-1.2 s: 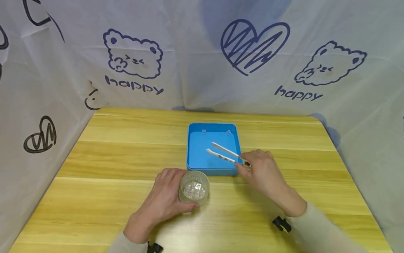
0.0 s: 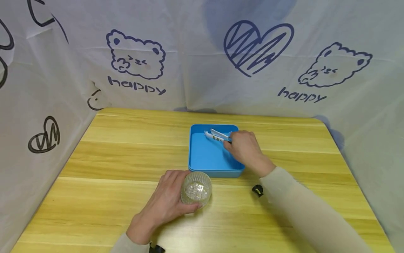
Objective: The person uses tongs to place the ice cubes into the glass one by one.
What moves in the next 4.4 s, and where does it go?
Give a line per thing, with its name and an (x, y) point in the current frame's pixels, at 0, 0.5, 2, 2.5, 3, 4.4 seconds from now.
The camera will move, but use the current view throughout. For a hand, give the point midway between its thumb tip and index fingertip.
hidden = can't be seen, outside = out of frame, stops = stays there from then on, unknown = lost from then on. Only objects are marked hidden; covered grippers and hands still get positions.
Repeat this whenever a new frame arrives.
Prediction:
white-tipped metal tongs: (222, 138) (219, 139) (221, 139) (220, 139) (223, 141) (231, 158)
small clear ice cube: (206, 133) (206, 133) (207, 132) (206, 133) (207, 135) (210, 147)
right hand: (228, 144) (223, 144) (226, 144) (224, 145) (226, 147) (238, 164)

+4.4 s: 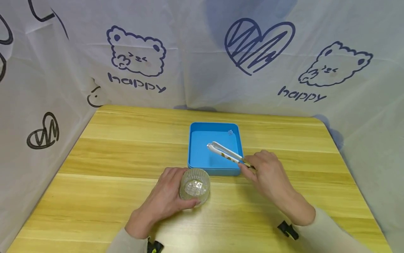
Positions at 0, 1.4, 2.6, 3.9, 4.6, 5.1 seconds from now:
white-tipped metal tongs: (231, 156) (219, 186) (219, 186) (245, 144) (239, 136) (235, 135)
small clear ice cube: (210, 145) (195, 180) hidden hidden hidden hidden
right hand: (238, 163) (226, 188) (226, 189) (249, 150) (242, 146) (238, 144)

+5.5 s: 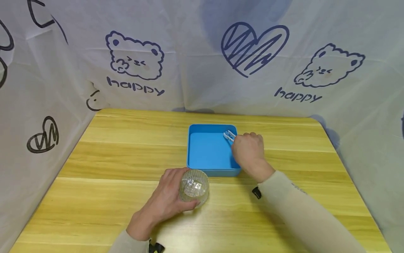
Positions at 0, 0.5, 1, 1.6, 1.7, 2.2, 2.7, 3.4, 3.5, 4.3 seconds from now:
white-tipped metal tongs: (232, 137) (233, 139) (236, 142) (236, 149) (235, 151) (224, 169) (219, 183) (219, 184) (220, 184) (261, 151)
small clear ice cube: (227, 134) (226, 134) (222, 134) (216, 138) (213, 140) (201, 160) (196, 178) hidden hidden hidden
right hand: (235, 146) (237, 148) (238, 150) (240, 155) (239, 158) (233, 175) (227, 186) (226, 187) (226, 187) (261, 157)

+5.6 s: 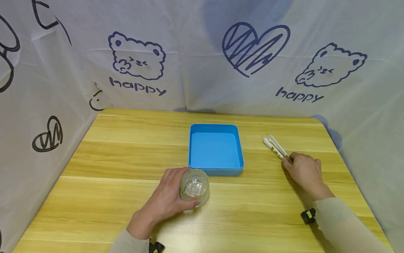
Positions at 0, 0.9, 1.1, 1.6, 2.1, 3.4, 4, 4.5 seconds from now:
clear ribbed glass: (194, 188) (193, 188) (188, 187) (163, 171) (152, 150) (152, 145) stops
left hand: (194, 183) (192, 184) (187, 182) (162, 166) (151, 147) (149, 140) stops
right hand: (280, 159) (281, 159) (281, 156) (275, 155) (261, 162) (252, 166) (246, 170) (246, 170)

